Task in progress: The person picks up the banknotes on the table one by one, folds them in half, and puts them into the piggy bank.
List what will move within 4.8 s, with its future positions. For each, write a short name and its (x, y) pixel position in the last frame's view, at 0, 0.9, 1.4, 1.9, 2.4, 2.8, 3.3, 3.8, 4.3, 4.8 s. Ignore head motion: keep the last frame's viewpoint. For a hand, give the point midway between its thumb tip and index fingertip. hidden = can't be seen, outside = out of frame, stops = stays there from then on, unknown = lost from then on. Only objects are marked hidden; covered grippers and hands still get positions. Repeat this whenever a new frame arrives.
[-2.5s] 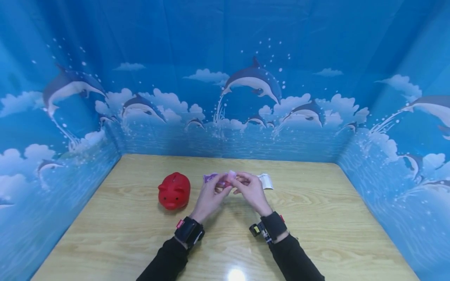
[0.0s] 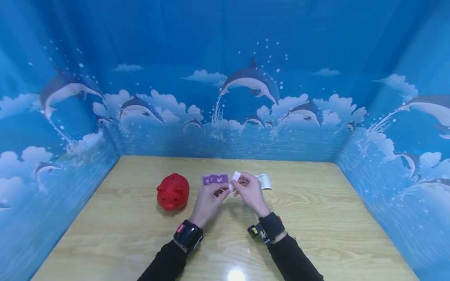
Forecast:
pale pink banknote: (234, 180) (226, 179) (225, 179) (218, 179) (208, 178) (204, 179) (196, 178) (188, 176) (182, 173) (176, 171)
left hand: (229, 189) (222, 188) (219, 189) (211, 188) (193, 183) (178, 182) (173, 184) stops
right hand: (231, 182) (221, 183) (219, 184) (213, 182) (203, 180) (199, 181) (191, 180) (183, 178) (177, 176) (172, 175)

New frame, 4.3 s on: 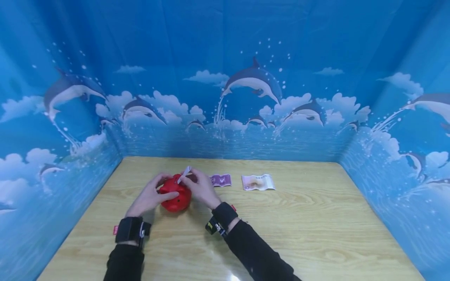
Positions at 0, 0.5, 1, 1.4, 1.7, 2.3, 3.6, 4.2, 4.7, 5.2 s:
pale pink banknote: (184, 174) (179, 172) (177, 171) (176, 171) (176, 171) (175, 173) hidden hidden hidden hidden
right hand: (180, 176) (175, 176) (173, 175) (172, 174) (172, 175) (171, 177) (169, 176) (169, 176) stops

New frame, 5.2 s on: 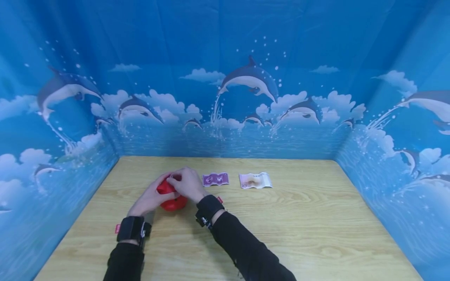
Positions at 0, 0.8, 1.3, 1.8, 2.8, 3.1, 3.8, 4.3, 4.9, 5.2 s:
right hand: (167, 178) (168, 178) (169, 177) (169, 178) (169, 179) (170, 180) (181, 180) (197, 183) (209, 184) (216, 180)

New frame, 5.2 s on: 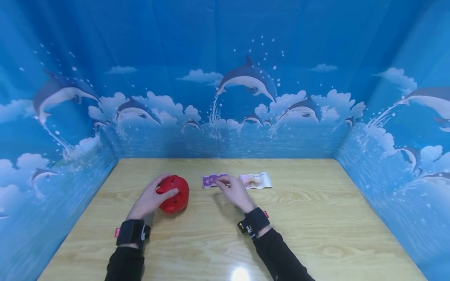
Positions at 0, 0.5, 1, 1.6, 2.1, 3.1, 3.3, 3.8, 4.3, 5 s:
purple banknote: (213, 180) (213, 180) (213, 180) (213, 180) (213, 180) (215, 180) (215, 181) (217, 185) stops
left hand: (172, 184) (169, 182) (180, 183) (207, 189) (217, 195) (222, 190) (222, 192) (224, 196) stops
right hand: (215, 182) (221, 181) (223, 183) (224, 184) (226, 187) (226, 188) (226, 188) (224, 189) stops

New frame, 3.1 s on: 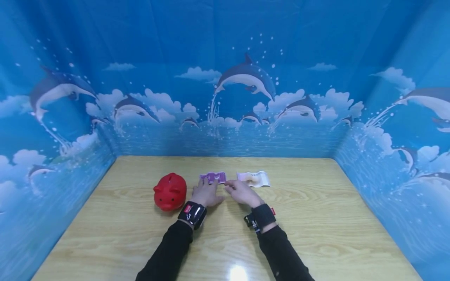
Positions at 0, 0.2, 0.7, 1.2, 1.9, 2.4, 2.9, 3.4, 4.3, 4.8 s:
purple banknote: (213, 178) (213, 179) (214, 184) (217, 186) (216, 187) (216, 190) (217, 193) (218, 195) (219, 187) (219, 182)
left hand: (219, 189) (220, 190) (222, 194) (217, 194) (219, 194) (215, 195) (211, 195) (212, 200) (214, 188) (216, 181)
right hand: (224, 186) (224, 186) (222, 187) (220, 191) (220, 190) (221, 194) (221, 191) (224, 194) (221, 183) (222, 176)

